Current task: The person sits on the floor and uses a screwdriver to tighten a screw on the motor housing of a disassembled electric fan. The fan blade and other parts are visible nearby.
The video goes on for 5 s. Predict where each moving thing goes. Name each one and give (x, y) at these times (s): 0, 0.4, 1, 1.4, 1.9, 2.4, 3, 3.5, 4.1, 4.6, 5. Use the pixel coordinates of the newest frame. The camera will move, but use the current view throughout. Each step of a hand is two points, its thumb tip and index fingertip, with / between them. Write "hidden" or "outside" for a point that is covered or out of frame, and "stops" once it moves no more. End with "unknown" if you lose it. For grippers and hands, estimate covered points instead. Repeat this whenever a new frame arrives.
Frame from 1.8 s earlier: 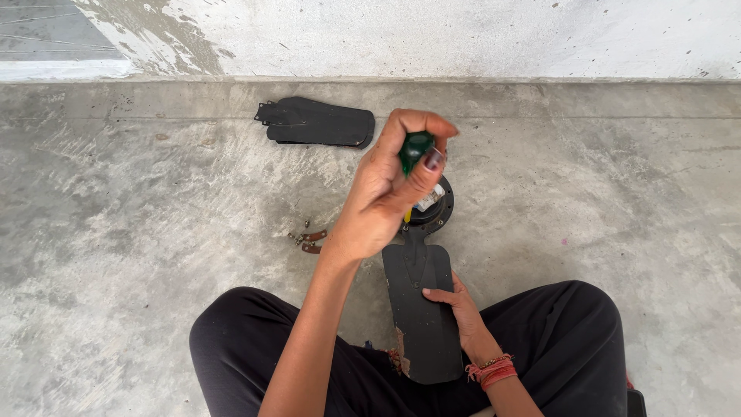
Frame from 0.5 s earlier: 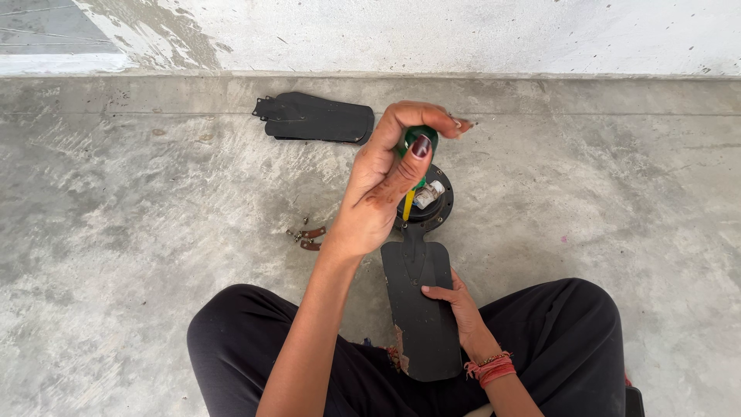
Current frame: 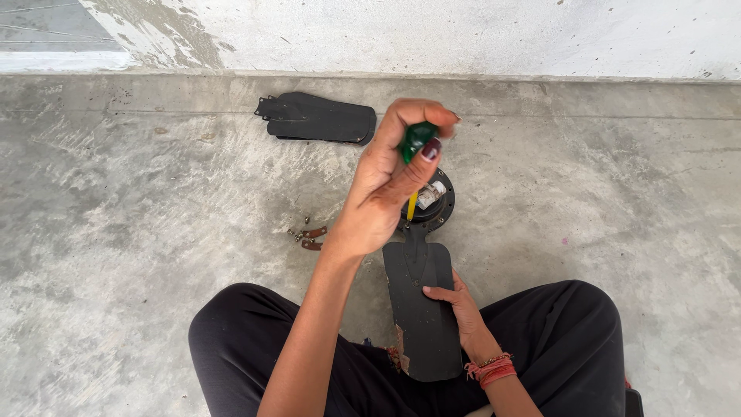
screwdriver with green handle and yellow shaft: (416, 148) (412, 143) (423, 144) (432, 148) (422, 154) (425, 160) (414, 155) (414, 162) (418, 166) stops
left hand: (440, 151)/(447, 130) (432, 140)/(446, 120) (445, 147)/(455, 126) (431, 147)/(461, 126) (438, 142)/(447, 127) (451, 158)/(445, 133) (443, 153)/(436, 127) (443, 158)/(451, 154) (446, 158)/(453, 154) (444, 157)/(450, 160) (446, 165)/(452, 160)

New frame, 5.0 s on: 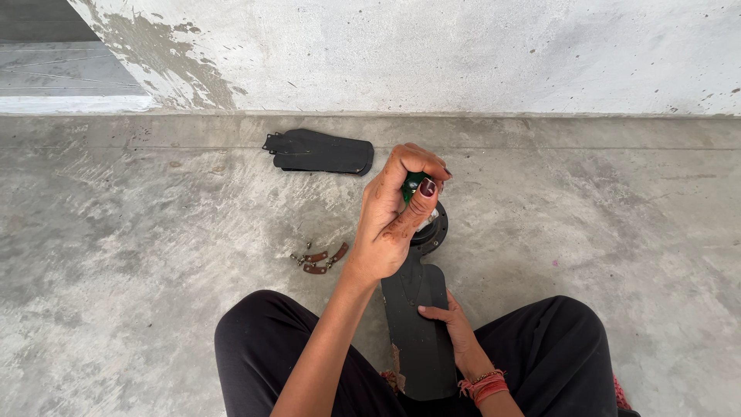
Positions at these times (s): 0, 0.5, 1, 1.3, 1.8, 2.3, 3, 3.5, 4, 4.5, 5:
screwdriver with green handle and yellow shaft: (412, 186) (411, 186) (414, 187) (415, 187) (414, 186) (412, 182) (409, 180) (404, 182) (415, 180) (415, 175) (407, 172)
left hand: (436, 183)/(442, 179) (436, 181)/(441, 178) (439, 180)/(443, 178) (440, 185)/(445, 179) (439, 181)/(444, 178) (435, 175)/(445, 172) (443, 179)/(445, 155) (443, 181)/(441, 159) (446, 188)/(440, 155) (439, 180)/(446, 147) (423, 175)/(435, 146)

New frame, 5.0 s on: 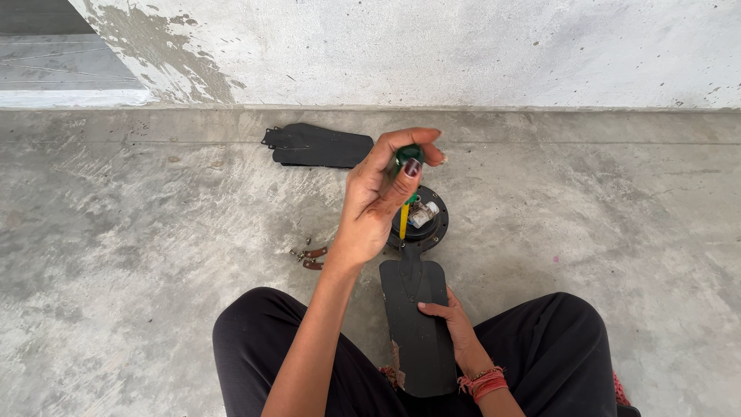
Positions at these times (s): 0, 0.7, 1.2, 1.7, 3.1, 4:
screwdriver with green handle and yellow shaft: (406, 167) (398, 183) (393, 184) (412, 175) (410, 181) (416, 172)
left hand: (423, 170)/(435, 140) (440, 179)/(417, 161) (434, 176)/(409, 153) (437, 180)/(429, 151) (402, 170)/(429, 150) (431, 184)/(441, 150)

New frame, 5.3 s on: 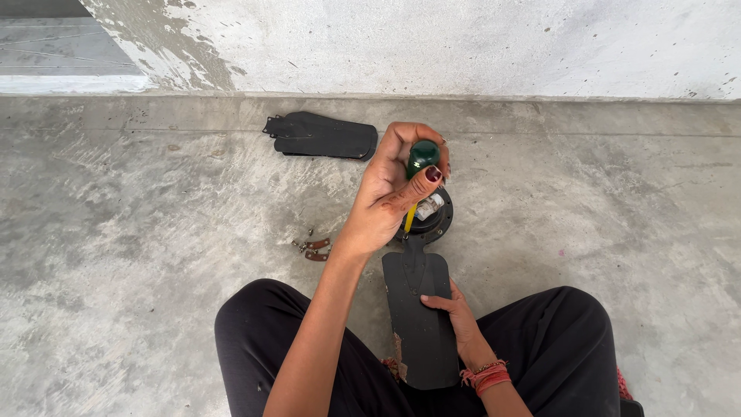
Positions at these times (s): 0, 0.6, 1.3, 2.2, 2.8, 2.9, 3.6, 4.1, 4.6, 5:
left hand: (442, 170)/(441, 146) (420, 158)/(456, 143) (428, 162)/(452, 148) (408, 155)/(448, 134) (427, 170)/(441, 137) (432, 170)/(438, 140) (413, 152)/(440, 124) (420, 160)/(437, 135) (427, 162)/(439, 135) (426, 164)/(439, 137)

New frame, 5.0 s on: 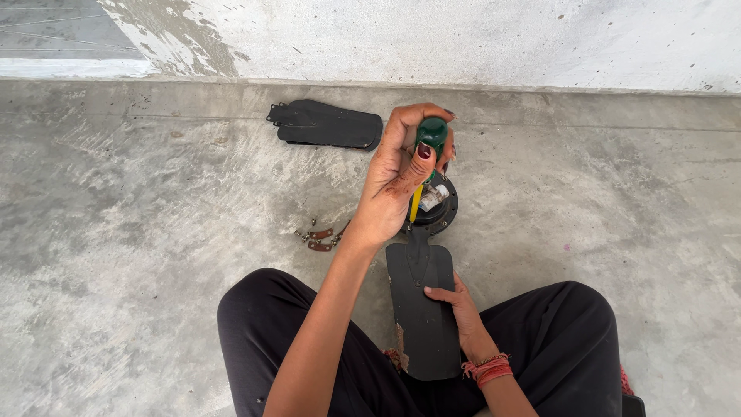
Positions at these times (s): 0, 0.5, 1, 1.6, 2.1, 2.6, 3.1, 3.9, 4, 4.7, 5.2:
left hand: (434, 154)/(447, 127) (434, 159)/(449, 127) (434, 159)/(448, 128) (454, 164)/(451, 127) (442, 148)/(460, 120) (445, 157)/(456, 111) (448, 159)/(455, 113) (446, 161)/(448, 128) (447, 161)/(449, 123) (450, 163)/(450, 129) (438, 146)/(452, 112)

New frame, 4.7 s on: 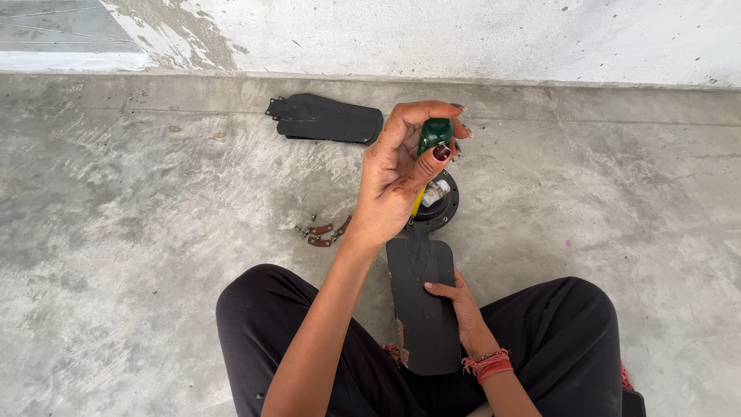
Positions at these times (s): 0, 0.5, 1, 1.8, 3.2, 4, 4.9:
screwdriver with green handle and yellow shaft: (433, 140) (421, 139) (424, 140) (423, 147) (411, 149) (425, 159) (445, 160)
left hand: (452, 158)/(452, 123) (441, 141)/(454, 106) (446, 143)/(456, 106) (442, 161)/(438, 135) (436, 149)/(430, 131) (411, 135)/(452, 117) (480, 159)/(482, 127)

